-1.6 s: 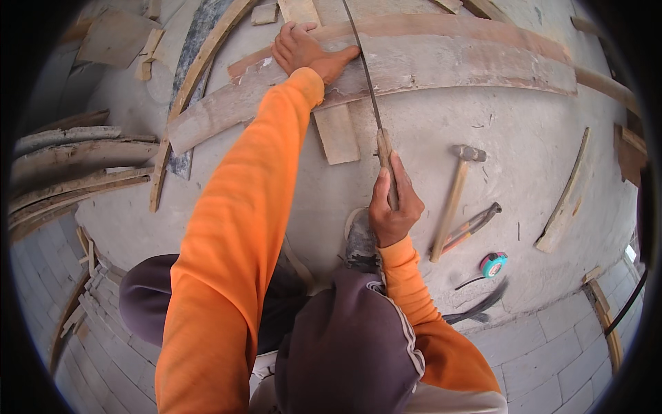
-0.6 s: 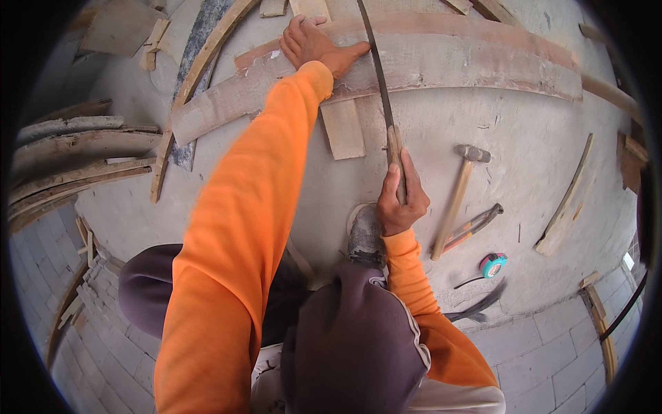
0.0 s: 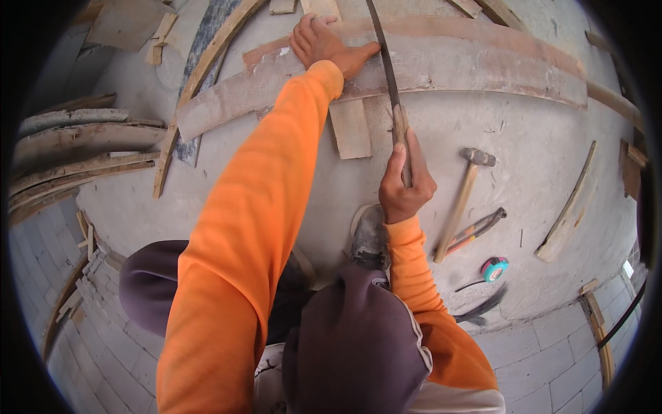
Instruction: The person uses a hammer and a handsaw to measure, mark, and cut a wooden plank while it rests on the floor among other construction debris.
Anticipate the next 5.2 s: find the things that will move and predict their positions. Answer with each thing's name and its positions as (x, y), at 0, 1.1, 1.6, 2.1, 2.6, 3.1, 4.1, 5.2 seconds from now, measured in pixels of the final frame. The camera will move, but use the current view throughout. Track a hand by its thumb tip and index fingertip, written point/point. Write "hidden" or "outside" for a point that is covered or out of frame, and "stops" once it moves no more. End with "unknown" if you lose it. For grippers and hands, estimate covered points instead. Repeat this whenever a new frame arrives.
handsaw with wooden handle: (392, 86) (398, 119) (390, 81) (389, 69) (397, 120) (396, 104) (389, 91) (389, 73)
right hand: (401, 148)/(411, 130) (403, 169)/(413, 152) (401, 149)/(410, 130) (398, 135)/(411, 117) (404, 178)/(415, 162) (407, 161)/(416, 143) (404, 160)/(413, 143) (399, 145)/(410, 126)

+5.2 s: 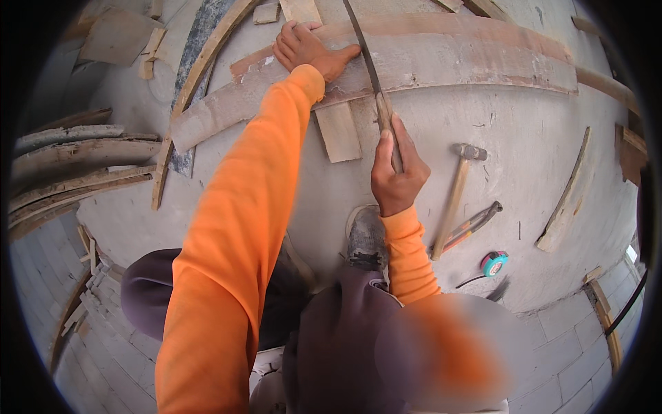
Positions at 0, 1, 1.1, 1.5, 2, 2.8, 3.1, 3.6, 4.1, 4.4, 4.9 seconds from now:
handsaw with wooden handle: (372, 75) (379, 128) (381, 126) (378, 106) (371, 72) (437, 82) (425, 88) (425, 91) (405, 81) (384, 74) (376, 65)
wide grey plank with reddish edge: (383, 60) (380, 59) (382, 59) (382, 59) (384, 59) (382, 54) (382, 40) (389, 25) (368, 16) (360, 23) (356, 23)
left hand: (357, 46)/(309, 20) (347, 27)/(315, 26) (347, 28)/(316, 27) (347, 27)/(316, 27) (346, 27)/(314, 29) (312, 72)/(279, 47) (311, 52)/(275, 26) (283, 35)/(247, 28) (292, 36)/(257, 17) (289, 57)/(271, 20) (281, 54)/outside
right hand: (387, 145)/(396, 125) (390, 193)/(401, 174) (390, 190)/(401, 170) (389, 176)/(399, 154) (381, 147)/(393, 125) (412, 184)/(447, 152) (408, 177)/(438, 153) (422, 184)/(440, 157) (413, 178)/(426, 152) (405, 165)/(421, 137) (405, 149)/(417, 123)

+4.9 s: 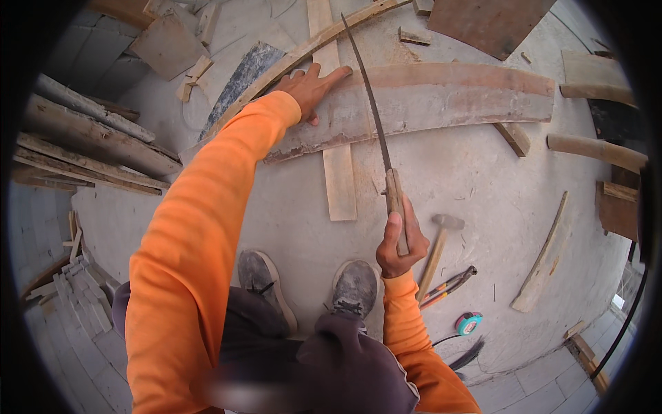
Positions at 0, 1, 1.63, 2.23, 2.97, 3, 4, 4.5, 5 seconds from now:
handsaw with wooden handle: (383, 144) (379, 153) (375, 150) (378, 166) (378, 150) (378, 156) (383, 144) (377, 124) (383, 118)
wide grey plank with reddish edge: (372, 103) (377, 104) (382, 100) (383, 102) (385, 102) (385, 101) (393, 104) (386, 103) (381, 97)
left hand: (308, 118)/(348, 72) (304, 117)/(352, 72) (305, 110)/(353, 68) (304, 112)/(352, 71) (304, 113)/(351, 73) (304, 113)/(351, 73) (308, 110)/(358, 72) (308, 112)/(352, 69) (325, 103)/(335, 68)
right hand: (395, 214)/(408, 194) (387, 220)/(399, 199) (380, 214)/(392, 197) (382, 231)/(394, 214) (380, 217)/(394, 199) (381, 223)/(394, 206) (384, 211)/(397, 191) (381, 193)/(395, 172) (391, 189)/(404, 168)

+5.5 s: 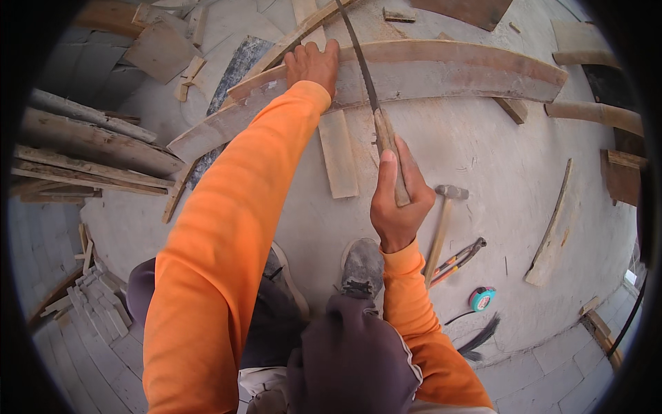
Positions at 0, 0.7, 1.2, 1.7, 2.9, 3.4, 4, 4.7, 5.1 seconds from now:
handsaw with wooden handle: (370, 89) (367, 127) (365, 107) (368, 127) (362, 82) (364, 75) (370, 130) (372, 111) (378, 166)
wide grey plank with reddish edge: (372, 75) (365, 73) (365, 74) (360, 75) (364, 75) (362, 73) (357, 73) (363, 71) (354, 71)
right hand: (387, 162)/(398, 141) (379, 200)/(392, 180) (380, 177)/(393, 156) (385, 196)/(394, 177) (384, 149)/(391, 133) (390, 147)/(397, 131) (387, 195)/(394, 176) (387, 177)/(396, 158) (388, 214)/(397, 193)

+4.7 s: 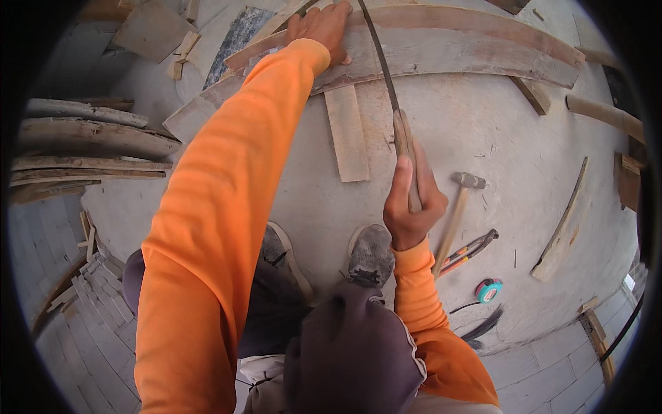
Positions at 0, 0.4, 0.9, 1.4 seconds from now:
handsaw with wooden handle: (391, 90) (394, 151) (399, 117) (388, 76)
right hand: (405, 166)/(416, 144) (404, 205)/(414, 183) (411, 179)/(418, 159) (410, 149)/(416, 128)

